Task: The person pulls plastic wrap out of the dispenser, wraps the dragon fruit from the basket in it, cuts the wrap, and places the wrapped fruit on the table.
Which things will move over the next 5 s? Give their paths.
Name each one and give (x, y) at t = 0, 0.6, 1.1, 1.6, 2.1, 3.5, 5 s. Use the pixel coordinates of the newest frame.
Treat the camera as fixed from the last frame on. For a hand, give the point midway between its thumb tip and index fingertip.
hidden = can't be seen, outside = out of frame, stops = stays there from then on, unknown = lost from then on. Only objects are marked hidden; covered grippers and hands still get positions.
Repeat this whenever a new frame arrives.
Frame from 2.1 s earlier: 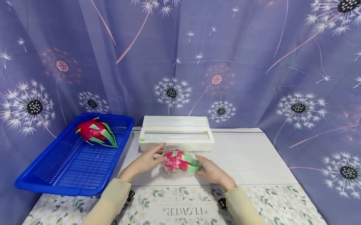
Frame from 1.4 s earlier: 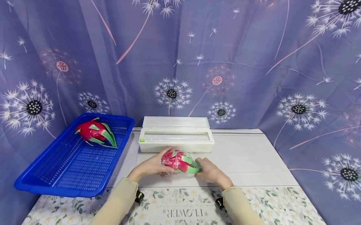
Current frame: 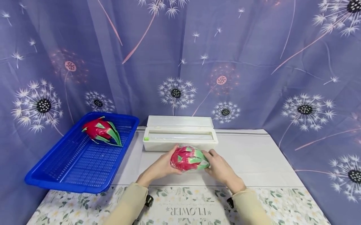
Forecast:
plastic-wrapped dragon fruit: (188, 159) (226, 153) (241, 148) (242, 146) (242, 147) (245, 146) (245, 146)
left hand: (183, 157) (219, 152) (235, 147) (236, 143) (235, 146) (169, 139) (158, 131)
right hand: (206, 160) (241, 154) (255, 150) (256, 149) (257, 152) (225, 135) (199, 138)

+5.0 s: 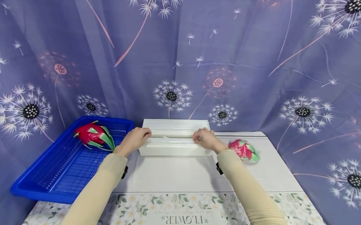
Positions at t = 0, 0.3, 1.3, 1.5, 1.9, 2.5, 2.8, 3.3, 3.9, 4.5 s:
sheet of clear plastic wrap: (173, 137) (173, 138) (173, 137) (174, 137) (176, 138) (177, 136) (177, 136) (178, 134) (178, 131) (178, 128)
left hand: (153, 135) (153, 134) (152, 135) (152, 135) (151, 135) (150, 133) (149, 131) (149, 128) (146, 124) (144, 116)
right hand: (196, 141) (197, 139) (199, 140) (201, 139) (210, 139) (212, 137) (214, 135) (213, 132) (215, 129) (220, 122)

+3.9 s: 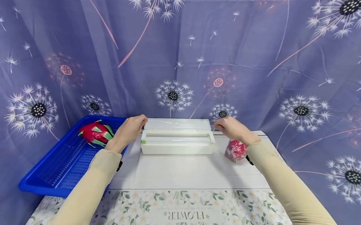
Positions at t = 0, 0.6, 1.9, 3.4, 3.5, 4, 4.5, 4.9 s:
sheet of clear plastic wrap: (179, 129) (180, 126) (181, 115) (183, 104) (183, 103) (183, 100) (183, 96) (184, 94)
left hand: (148, 123) (147, 115) (144, 93) (142, 67) (142, 66) (139, 59) (138, 53) (137, 48)
right hand: (216, 128) (220, 120) (227, 95) (236, 72) (236, 71) (238, 64) (241, 58) (244, 54)

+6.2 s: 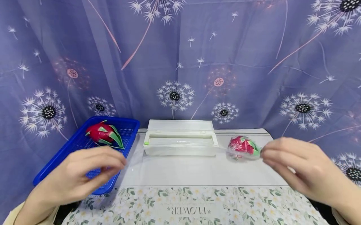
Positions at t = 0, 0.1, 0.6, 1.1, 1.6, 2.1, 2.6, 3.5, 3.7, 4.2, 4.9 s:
sheet of clear plastic wrap: (187, 153) (186, 162) (181, 177) (181, 181) (180, 182) (180, 184) stops
left hand: (121, 170) (122, 181) (132, 207) (141, 216) (145, 217) (142, 220) (140, 217) (143, 208) (151, 202) (153, 213) (151, 209)
right hand: (266, 161) (262, 172) (237, 202) (231, 218) (222, 215) (229, 222) (219, 193) (208, 176) (210, 177) (215, 176) (212, 177)

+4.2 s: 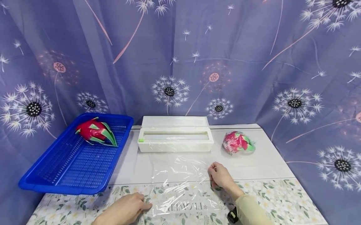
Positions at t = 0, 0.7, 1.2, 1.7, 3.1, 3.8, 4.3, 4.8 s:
red dragon fruit with long green leaves: (95, 132) (95, 132) (95, 132) (95, 132) (101, 136) (99, 136) (100, 125) (112, 123)
left hand: (149, 211) (147, 207) (132, 177) (103, 132) (100, 136) (98, 135) (98, 124) (113, 122)

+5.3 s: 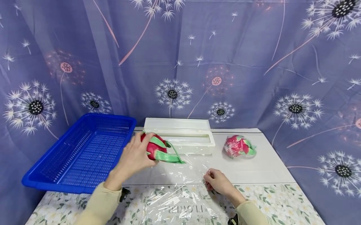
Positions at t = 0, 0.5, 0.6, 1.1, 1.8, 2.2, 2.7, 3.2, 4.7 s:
red dragon fruit with long green leaves: (158, 149) (180, 165) (181, 166) (182, 172) (182, 174) (183, 173) (181, 173) (182, 174) (181, 168)
left hand: (158, 147) (178, 163) (178, 164) (180, 169) (180, 174) (178, 174) (173, 175) (170, 177) (174, 170)

